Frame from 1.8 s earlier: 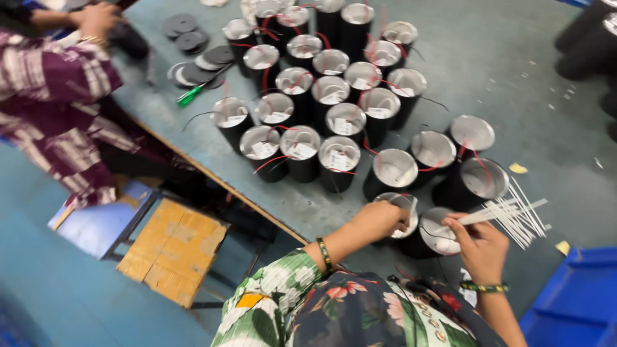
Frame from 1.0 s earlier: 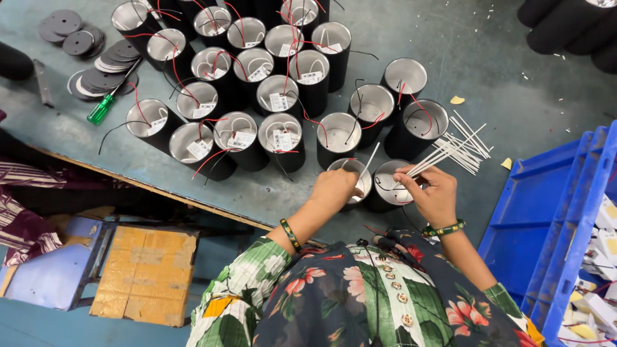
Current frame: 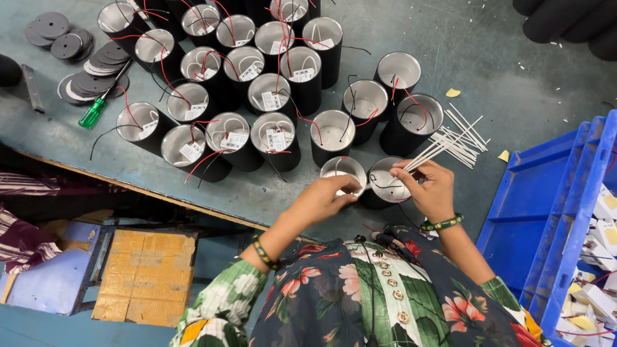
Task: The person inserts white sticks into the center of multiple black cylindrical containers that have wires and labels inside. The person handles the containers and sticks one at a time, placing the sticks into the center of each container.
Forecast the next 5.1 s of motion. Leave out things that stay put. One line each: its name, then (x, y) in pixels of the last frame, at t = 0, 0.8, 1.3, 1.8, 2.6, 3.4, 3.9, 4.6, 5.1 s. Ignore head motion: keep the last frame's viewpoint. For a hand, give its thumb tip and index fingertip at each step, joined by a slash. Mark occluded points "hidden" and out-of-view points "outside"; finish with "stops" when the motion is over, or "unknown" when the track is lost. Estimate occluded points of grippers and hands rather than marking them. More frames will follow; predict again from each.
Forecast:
white stick: (355, 192) (341, 190) (347, 176) (352, 179) (352, 176) (363, 172) (362, 178) (356, 182) (354, 180)
left hand: (355, 197)/(356, 189) (345, 196)/(354, 186) (354, 191)/(347, 183) (358, 190)/(345, 184) (358, 189)/(346, 183) (352, 189)/(353, 183) (346, 195)/(346, 182) (360, 189)/(353, 184) (360, 185)/(350, 172)

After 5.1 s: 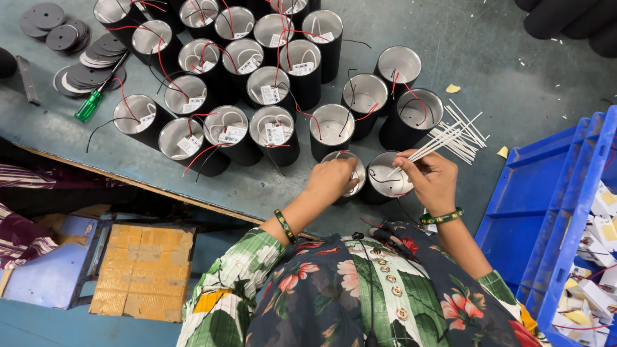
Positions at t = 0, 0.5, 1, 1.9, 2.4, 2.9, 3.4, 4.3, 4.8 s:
bunch of white sticks: (425, 151) (433, 148) (444, 165) (427, 172) (436, 175) (446, 174) (446, 171) (400, 162) (381, 157)
white stick: hidden hidden (451, 166) (429, 174) (434, 177) (441, 175) (440, 174) (404, 164) (375, 152)
left hand: (359, 181)/(349, 168) (390, 182)/(383, 175) (388, 172)/(384, 165) (367, 177)/(368, 169) (376, 183)/(373, 178) (383, 182)/(380, 178) (382, 180)/(379, 177) (359, 173)/(362, 166) (354, 168)/(360, 157)
right hand: (399, 159)/(400, 155) (403, 160)/(400, 157) (416, 170)/(413, 166) (404, 177)/(401, 176) (412, 179)/(408, 177) (419, 177)/(415, 176) (418, 176)/(414, 174) (381, 167)/(382, 165) (366, 166)/(370, 163)

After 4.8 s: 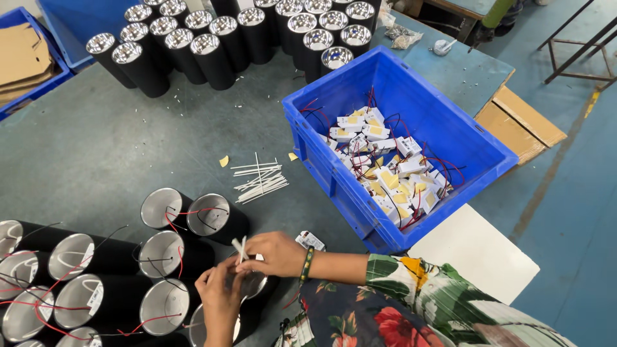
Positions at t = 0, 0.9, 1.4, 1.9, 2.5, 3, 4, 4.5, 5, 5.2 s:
bunch of white sticks: (242, 250) (235, 265) (247, 248) (247, 249) (255, 210) (266, 193) (270, 220) (270, 214) (274, 201) (270, 196)
white stick: (237, 248) (238, 250) (238, 251) (254, 251) (255, 221) (255, 199) (275, 221) (265, 216) (279, 200) (270, 197)
left hand: (243, 272)/(236, 260) (239, 276)/(233, 270) (242, 274)/(239, 270) (244, 275)/(241, 264) (267, 240)/(263, 236) (268, 228)/(252, 224) (261, 250)/(254, 249) (268, 244)/(260, 239) (264, 232)/(257, 225) (270, 228)/(256, 217)
right hand: (241, 269)/(242, 261) (236, 269)/(234, 262) (237, 276)/(246, 265) (243, 276)/(252, 262) (269, 212)/(266, 215) (264, 206)/(265, 210) (270, 242)/(284, 237) (265, 232)/(265, 227) (270, 223)/(268, 217) (267, 218)/(266, 210)

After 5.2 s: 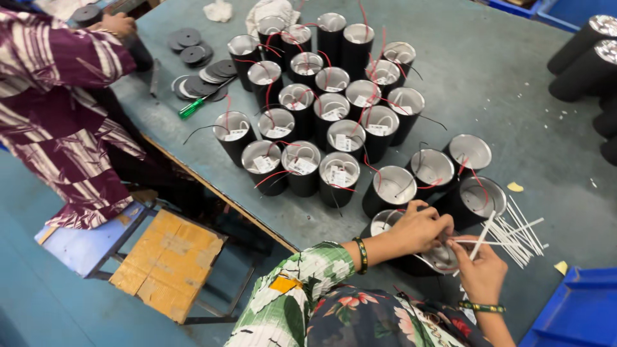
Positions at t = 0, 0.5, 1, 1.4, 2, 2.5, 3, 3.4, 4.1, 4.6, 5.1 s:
bunch of white sticks: (479, 241) (483, 232) (471, 231) (442, 234) (474, 248) (461, 251) (471, 275) (467, 276) (469, 274) (478, 276) (490, 252)
white stick: (477, 242) (488, 236) (481, 237) (451, 240) (436, 237) (437, 236) (437, 223) (435, 236) (442, 251) (433, 241) (442, 244)
left hand: (437, 247)/(447, 230) (453, 232)/(469, 222) (451, 232)/(462, 220) (426, 250)/(436, 236) (426, 245)/(423, 238) (422, 243)/(420, 235) (420, 237)/(416, 230) (414, 247)/(410, 237) (414, 241)/(414, 241) (416, 245)/(415, 240) (421, 253)/(421, 242)
right hand: (452, 243)/(458, 240) (459, 237)/(467, 235) (452, 239)/(461, 235) (434, 250)/(438, 245) (446, 249)/(446, 248) (436, 251)/(435, 249) (444, 265)/(442, 263) (441, 266)/(439, 264) (444, 265)/(443, 262) (453, 263)/(452, 262) (463, 242)/(463, 241)

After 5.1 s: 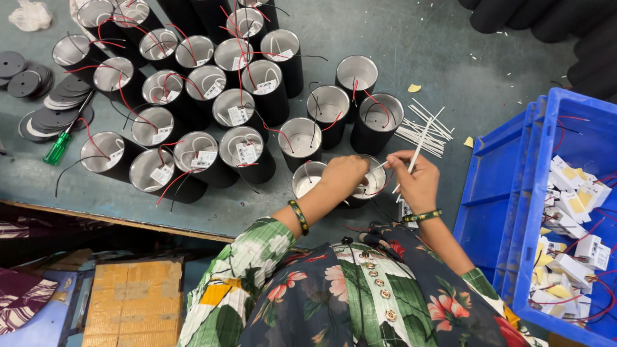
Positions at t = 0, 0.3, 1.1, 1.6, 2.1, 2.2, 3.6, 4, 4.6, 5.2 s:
bunch of white sticks: (415, 157) (392, 144) (440, 154) (421, 161) (427, 159) (443, 161) (444, 164) (443, 164) (441, 170) (437, 172)
white stick: hidden hidden hidden hidden (431, 155) (451, 151) (447, 156) (447, 157) (447, 158) (452, 168)
left hand: (365, 183)/(361, 173) (369, 168)/(368, 160) (390, 187)/(383, 176) (392, 194)/(391, 186) (379, 175)/(380, 159) (382, 178)/(382, 161) (389, 194)/(388, 191) (388, 194)/(388, 190) (390, 191)/(391, 188) (381, 158)/(387, 155)
right hand: (391, 158)/(391, 157) (378, 153)/(380, 153) (432, 150)/(415, 159) (413, 159)/(397, 170) (407, 164)/(404, 164) (426, 157)/(421, 160) (427, 166)/(427, 167) (428, 167)/(427, 168) (417, 178)/(422, 172) (414, 179)/(418, 176)

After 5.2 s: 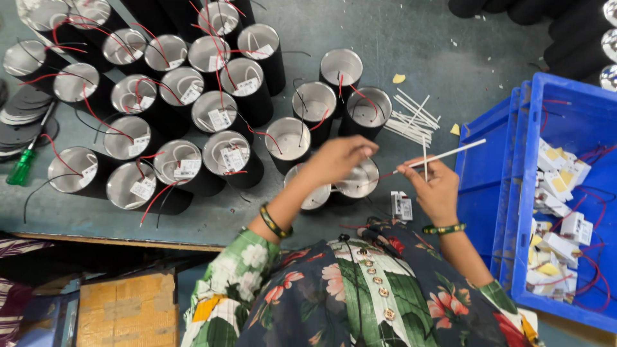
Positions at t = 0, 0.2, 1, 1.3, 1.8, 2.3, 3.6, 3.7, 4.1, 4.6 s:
bunch of white sticks: (425, 161) (422, 161) (416, 163) (407, 163) (396, 161) (392, 166) (390, 167) (392, 167) (379, 171) (388, 166)
white stick: (440, 156) (437, 157) (432, 153) (424, 159) (415, 153) (406, 166) (388, 167) (391, 168) (376, 172) (381, 157)
left hand: (370, 151)/(375, 148) (360, 170)/(369, 161) (376, 182)/(375, 176) (375, 183)/(374, 177) (374, 181)/(373, 175) (368, 187)/(370, 177) (366, 181)/(366, 176) (364, 181)/(367, 172) (367, 178)/(368, 164) (369, 181)/(368, 172)
right hand: (403, 169)/(407, 166) (400, 169)/(405, 166) (393, 169)/(397, 164) (388, 169)/(395, 166) (385, 169)/(395, 169) (381, 174)/(388, 172) (381, 170)/(384, 168) (381, 170)/(384, 168) (375, 176)/(379, 171) (376, 176)/(380, 166)

